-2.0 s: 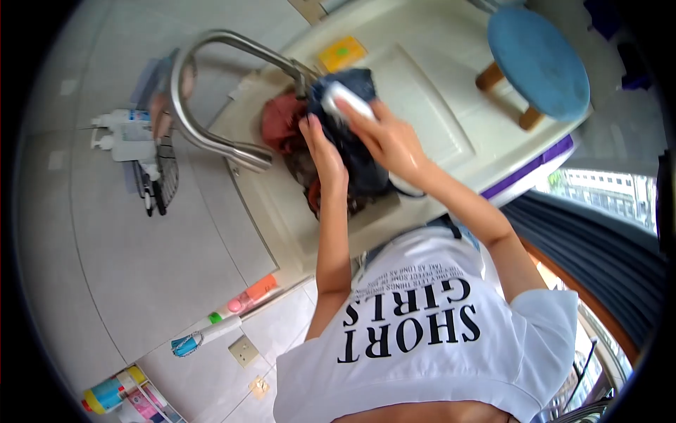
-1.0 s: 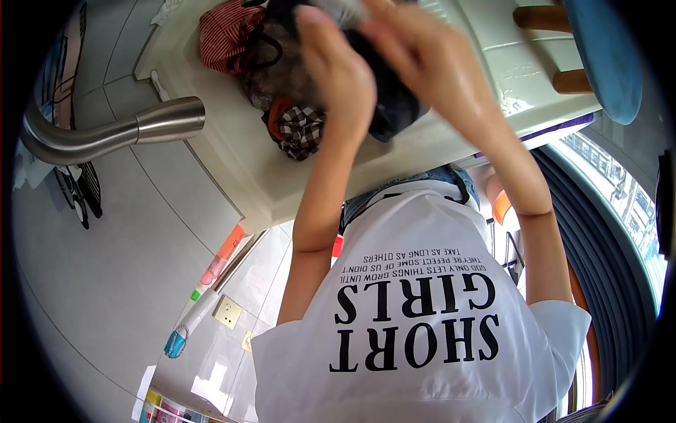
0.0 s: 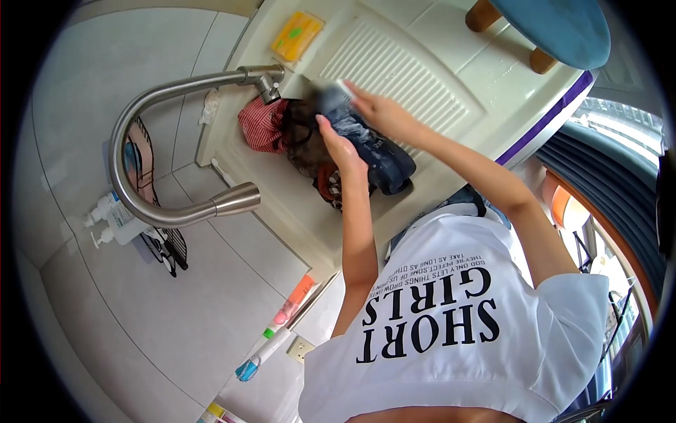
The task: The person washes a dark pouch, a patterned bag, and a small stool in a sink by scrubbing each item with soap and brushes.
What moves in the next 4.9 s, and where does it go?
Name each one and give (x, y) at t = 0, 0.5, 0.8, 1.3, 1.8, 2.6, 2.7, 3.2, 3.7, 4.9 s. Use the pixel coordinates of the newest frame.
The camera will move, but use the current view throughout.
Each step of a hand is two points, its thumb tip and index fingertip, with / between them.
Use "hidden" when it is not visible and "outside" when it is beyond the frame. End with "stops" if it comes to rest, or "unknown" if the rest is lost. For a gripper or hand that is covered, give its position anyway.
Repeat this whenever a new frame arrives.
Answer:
dark navy pouch: (368, 148) (363, 153) (332, 152) (368, 125) (365, 154) (342, 163) (343, 172) (315, 158) (335, 182) (330, 167)
white and green scrub brush: (344, 95) (347, 119) (355, 106) (401, 75) (351, 76) (316, 133) (308, 127) (300, 162) (298, 150) (304, 126)
left hand: (312, 120)/(329, 107) (328, 111)/(329, 108) (288, 167)/(293, 138) (348, 194)/(341, 131) (325, 99)/(317, 104) (294, 137)/(292, 133) (289, 138)/(292, 133) (277, 157)/(287, 151) (283, 163)/(288, 161) (286, 124)/(292, 120)
right hand: (355, 103)/(346, 79) (351, 120)/(340, 105) (356, 106)/(347, 86) (391, 66)/(382, 81) (366, 94)/(358, 57) (326, 150)/(310, 131) (321, 143)/(304, 125) (310, 172)/(296, 156) (308, 162)/(297, 147) (327, 137)/(304, 125)

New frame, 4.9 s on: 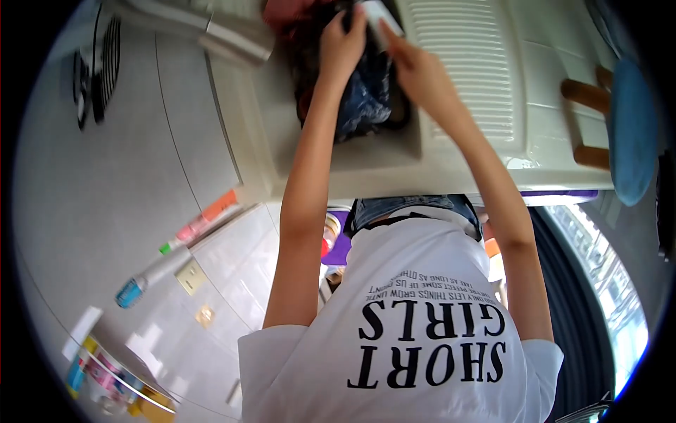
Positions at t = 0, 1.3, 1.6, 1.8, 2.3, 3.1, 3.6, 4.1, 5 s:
dark navy pouch: (362, 85) hidden (409, 102) (399, 103) (408, 71) (411, 56) (407, 61) (402, 62) (400, 64)
white and green scrub brush: (382, 23) hidden hidden (415, 30) (452, 9) (456, 2) outside (456, 23) (452, 59)

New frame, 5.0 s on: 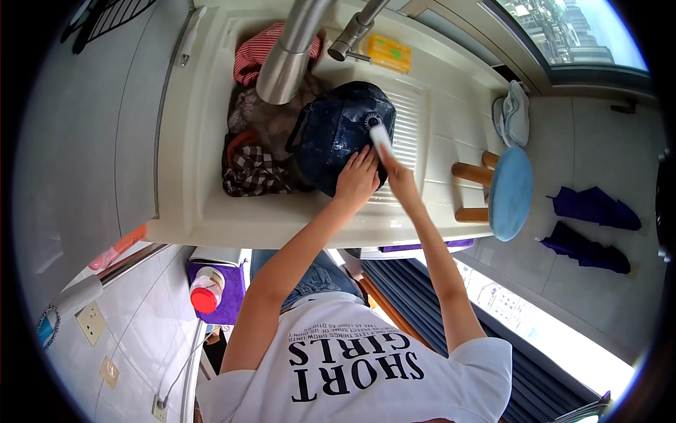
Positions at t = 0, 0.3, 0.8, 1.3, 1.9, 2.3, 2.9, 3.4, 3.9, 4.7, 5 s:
dark navy pouch: (341, 137) (338, 143) (348, 145) (365, 137) (362, 150) (363, 145) (441, 130) (409, 151) (411, 136) (388, 138) (395, 150)
white and green scrub brush: (381, 142) (377, 126) (351, 148) (355, 153) (383, 100) (389, 155) (457, 142) (433, 153) (439, 165) (436, 151) (445, 146)
left hand: (377, 171)/(376, 157) (376, 194)/(371, 175) (377, 195)/(382, 180) (391, 190)/(392, 178) (397, 193)/(399, 177) (344, 172)/(331, 165) (439, 156)/(447, 125) (409, 142)/(405, 110) (423, 81)/(422, 95) (415, 108)/(412, 115) (413, 102)/(412, 103)
right hand: (387, 162)/(382, 145) (380, 145)/(367, 144) (373, 157)/(352, 140) (370, 165)/(352, 157) (392, 118)/(381, 104) (396, 171)/(391, 153) (455, 173)/(466, 150) (421, 191)/(440, 160) (429, 189)/(445, 164) (431, 170)/(435, 153) (443, 165)/(442, 146)

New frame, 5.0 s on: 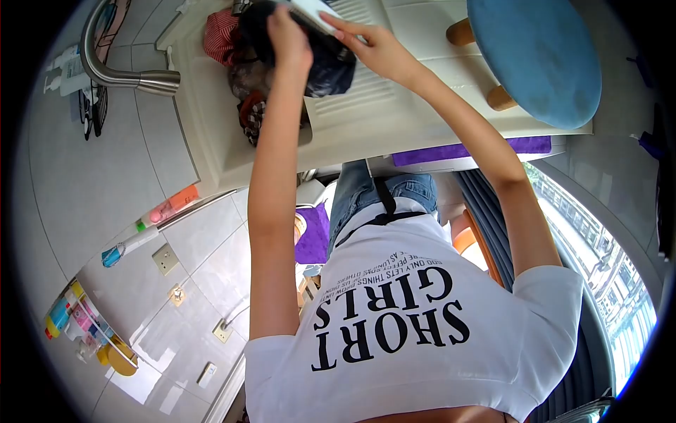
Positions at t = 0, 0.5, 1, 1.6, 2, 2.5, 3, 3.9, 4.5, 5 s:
dark navy pouch: (312, 51) (309, 45) (314, 67) (272, 71) (281, 86) (283, 104) (279, 114) (253, 117) (229, 132) (222, 105)
white and green scrub brush: (319, 16) (340, 43) (330, 21) (293, 88) (282, 53) (275, 99) (259, 96) (266, 59) (280, 107) (205, 62)
gray leaf-patterned bag: (250, 76) (250, 76) (250, 76) (250, 76) (250, 76) (250, 76) (250, 76) (250, 76) (250, 76) (226, 90)
left hand: (280, 5)/(293, 2) (303, 48)/(317, 39) (310, 65)/(322, 60) (225, 70)/(252, 55) (276, 80)/(273, 67) (251, 108)/(259, 92) (255, 123)/(260, 109) (233, 139)/(226, 127) (211, 159)/(202, 154) (197, 117)/(191, 109)
right hand: (336, 35)/(323, 17) (361, 64)/(349, 39) (345, 43)/(340, 21) (317, 110)/(301, 87) (301, 83)/(282, 60) (296, 119)/(279, 99) (281, 107)/(270, 99) (279, 68)/(285, 58) (287, 114)/(303, 113) (215, 84)/(228, 91)

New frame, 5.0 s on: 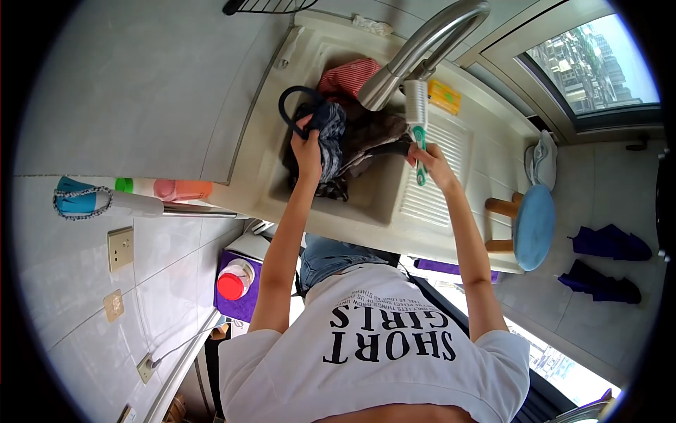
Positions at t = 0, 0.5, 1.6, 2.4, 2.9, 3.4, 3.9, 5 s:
white and green scrub brush: (418, 125) (473, 136) (607, 147) (546, 177) (484, 154) (480, 150) (470, 138) (468, 152)
gray leaf-patterned bag: (367, 140) (377, 164) (424, 151) (432, 162) (420, 169) (417, 170) (404, 166) (417, 166)
left hand: (315, 130)/(312, 116) (374, 156)/(377, 133) (378, 176)/(353, 135) (431, 167)/(408, 145) (440, 165)/(431, 152) (427, 156)/(419, 148) (396, 145)/(379, 140) (403, 194)/(393, 184)
right hand: (411, 148)/(411, 161) (452, 157)/(447, 173) (565, 142)/(553, 135) (525, 174)/(518, 172) (450, 159)/(450, 157) (445, 155)/(443, 146) (447, 146)/(448, 142) (434, 106)/(432, 91)

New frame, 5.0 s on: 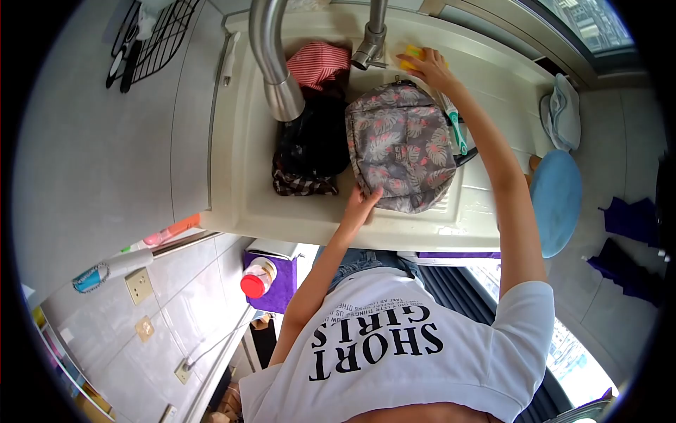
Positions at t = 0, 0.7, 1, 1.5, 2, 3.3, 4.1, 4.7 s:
gray leaf-patterned bag: (399, 146) (396, 149) (396, 158) (398, 160) (422, 133) (419, 150) (416, 162) (417, 166)
yellow soap bar: (415, 58) (400, 174) (405, 118) (424, 76) (510, 129) (402, 167) (434, 99) (411, 116)
left hand: (378, 188)/(370, 174) (368, 197)/(364, 180) (376, 199)/(378, 179) (374, 199)/(368, 178) (434, 198)/(448, 181) (381, 192)/(378, 173) (402, 217)/(419, 201) (376, 195)/(375, 177)
right hand: (406, 71)/(396, 55) (399, 187)/(388, 173) (399, 140)/(392, 116) (421, 86)/(421, 69) (527, 125)/(521, 94) (396, 187)/(391, 173) (418, 121)/(413, 102) (419, 99)/(399, 96)

